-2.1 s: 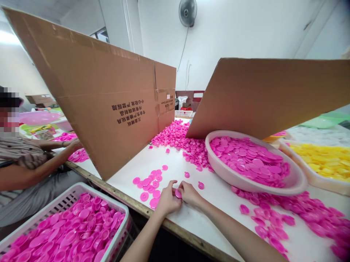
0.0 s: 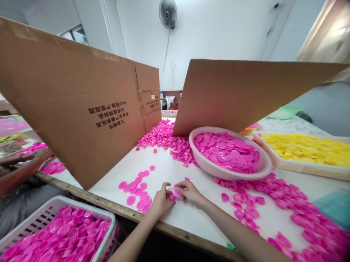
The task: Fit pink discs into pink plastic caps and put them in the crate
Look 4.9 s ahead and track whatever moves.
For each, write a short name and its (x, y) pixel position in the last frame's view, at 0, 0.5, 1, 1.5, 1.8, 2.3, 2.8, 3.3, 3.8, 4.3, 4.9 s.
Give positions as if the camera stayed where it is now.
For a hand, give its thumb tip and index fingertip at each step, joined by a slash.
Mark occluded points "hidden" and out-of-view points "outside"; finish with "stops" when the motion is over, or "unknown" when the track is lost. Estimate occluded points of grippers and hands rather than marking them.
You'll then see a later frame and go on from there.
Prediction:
pink plastic disc: (178, 193) (172, 198) (175, 198) hidden hidden hidden hidden hidden hidden hidden hidden
pink plastic cap: (187, 180) (187, 180) (187, 180) (187, 180) (187, 180) (184, 190) (181, 193) (183, 196) (183, 197) hidden hidden
pink plastic disc: hidden hidden hidden hidden (154, 200) (194, 205) (182, 191) (184, 194) (184, 194) hidden hidden
left hand: (174, 199)/(172, 187) (173, 192)/(169, 185) (172, 190)/(169, 184) (140, 194)/(137, 194) (119, 204)/(114, 199) (186, 193)/(188, 188) (186, 196)/(183, 184) (182, 176)/(181, 176) (179, 178)/(181, 177) (165, 186)/(166, 186) (148, 187)/(143, 179)
right hand: (177, 188)/(175, 188) (171, 194)/(172, 194) (172, 196)/(174, 194) (159, 199)/(156, 200) (160, 208)/(157, 206) (194, 204)/(191, 201) (181, 192)/(181, 188) (182, 193)/(183, 191) (180, 193)/(182, 190) (177, 202)/(176, 200) (177, 169)/(177, 162)

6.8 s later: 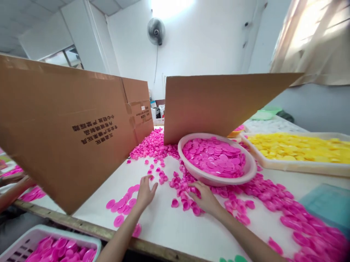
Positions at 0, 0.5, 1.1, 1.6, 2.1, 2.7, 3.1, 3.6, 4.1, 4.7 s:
handful of pink plastic caps: (187, 195) (188, 188) (182, 182) (182, 182) (182, 182) hidden hidden hidden hidden hidden
pink plastic disc: hidden hidden (151, 190) (153, 191) (151, 196) (158, 208) (160, 211) (160, 211) hidden hidden
pink plastic cap: hidden hidden hidden hidden (161, 204) (160, 211) (161, 213) (161, 213) hidden hidden
left hand: (156, 182)/(153, 176) (174, 176)/(173, 169) (152, 191)/(153, 191) (149, 189)/(152, 190) (147, 193)/(150, 196) (156, 203)/(156, 207) (159, 204)/(157, 208) (161, 205)/(155, 208) (158, 196)/(155, 194) (144, 200)/(142, 207)
right hand: (190, 190)/(188, 184) (181, 212)/(173, 198) (185, 208)/(179, 201) (173, 194)/(168, 189) (159, 208)/(158, 204) (157, 202)/(158, 202) (158, 206)/(160, 206) (160, 209)/(161, 207) (157, 212)/(160, 209) (162, 201)/(164, 208)

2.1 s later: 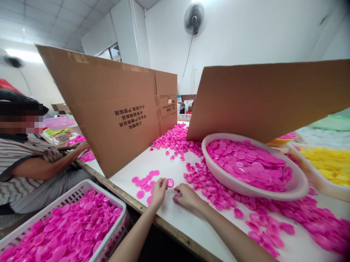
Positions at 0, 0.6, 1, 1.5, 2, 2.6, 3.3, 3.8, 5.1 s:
pink plastic disc: (170, 183) (175, 196) (176, 198) (176, 198) hidden hidden hidden hidden hidden
pink plastic cap: (178, 193) (176, 199) (176, 200) (176, 200) hidden hidden hidden hidden hidden
pink plastic disc: hidden hidden hidden hidden hidden hidden (156, 186) (173, 191) (181, 199)
pink plastic cap: hidden hidden hidden hidden hidden hidden (187, 195) (179, 199) (181, 202)
left hand: (167, 179)/(169, 183) (173, 190)/(172, 194) (176, 192)/(173, 195) (177, 194)/(172, 195) (176, 185)/(173, 183) (164, 184)/(161, 189) (158, 184)/(156, 183) (170, 186)/(171, 185) (180, 185)/(179, 187)
right hand: (175, 195)/(174, 192) (174, 190)/(175, 190) (175, 193)/(176, 195) (176, 197)/(177, 195) (173, 199)/(176, 197) (180, 190)/(180, 196) (187, 195)/(181, 189) (181, 190)/(178, 186) (178, 196)/(180, 198)

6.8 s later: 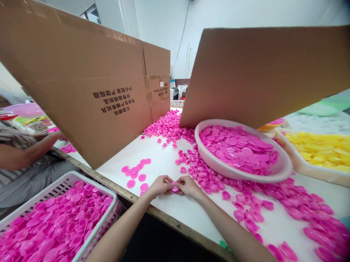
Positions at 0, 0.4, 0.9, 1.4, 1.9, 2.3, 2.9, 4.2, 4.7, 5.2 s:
pink plastic disc: (142, 178) (142, 178) (142, 178) (142, 178) (153, 177) (170, 184) (173, 190) hidden hidden hidden
pink plastic disc: hidden hidden hidden hidden hidden hidden hidden (138, 173) (162, 179) (175, 183)
pink plastic cap: hidden hidden hidden hidden hidden hidden hidden (182, 177) (174, 185) (175, 186)
left hand: (174, 182)/(173, 182) (174, 172)/(173, 172) (166, 174)/(163, 174) (132, 178)/(130, 176) (154, 175)/(155, 177) (170, 179)/(169, 180) (172, 171)/(170, 171) (139, 174)/(137, 174) (159, 174)/(161, 178) (172, 179)/(172, 183)
right hand: (175, 183)/(175, 185) (175, 183)/(177, 184) (176, 180)/(174, 179) (181, 178)/(177, 176) (171, 187)/(168, 182) (172, 180)/(171, 177) (170, 187)/(172, 188) (182, 178)/(178, 174) (176, 185)/(171, 179) (176, 183)/(175, 181)

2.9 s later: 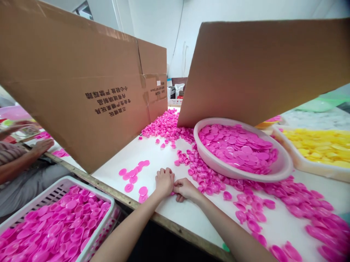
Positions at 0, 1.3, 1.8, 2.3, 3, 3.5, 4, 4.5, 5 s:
pink plastic disc: hidden (136, 176) (162, 182) (175, 185) (176, 186) (173, 181) (174, 180) hidden hidden
pink plastic cap: hidden (182, 179) (174, 187) (176, 188) (176, 188) (173, 183) (174, 182) (118, 189) hidden
left hand: (172, 172)/(170, 172) (138, 176)/(135, 176) (159, 176)/(160, 180) (172, 181)/(172, 185) (174, 173)/(171, 173) (170, 170)/(171, 181) (167, 172)/(170, 182) (118, 187)/(117, 193) (144, 182)/(142, 179)
right hand: (170, 189)/(173, 189) (182, 180)/(178, 175) (176, 187)/(171, 181) (176, 184)/(175, 182) (173, 182)/(175, 182) (174, 180)/(172, 177) (175, 184)/(173, 180) (169, 193)/(166, 186) (173, 188)/(171, 189)

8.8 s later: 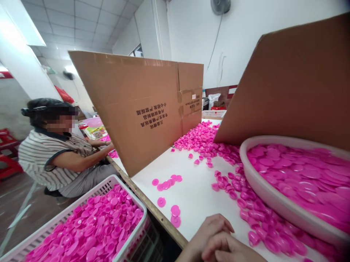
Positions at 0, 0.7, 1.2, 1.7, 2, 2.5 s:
left hand: (221, 218)/(232, 231) (224, 221)/(231, 231) (226, 225)/(233, 235) (222, 219)/(228, 228) (220, 219)/(229, 229) (197, 206)/(198, 212)
right hand: (216, 255)/(205, 258) (215, 252)/(204, 259) (216, 256)/(201, 258) (219, 251)/(202, 250) (216, 249)/(203, 253) (214, 231)/(206, 225)

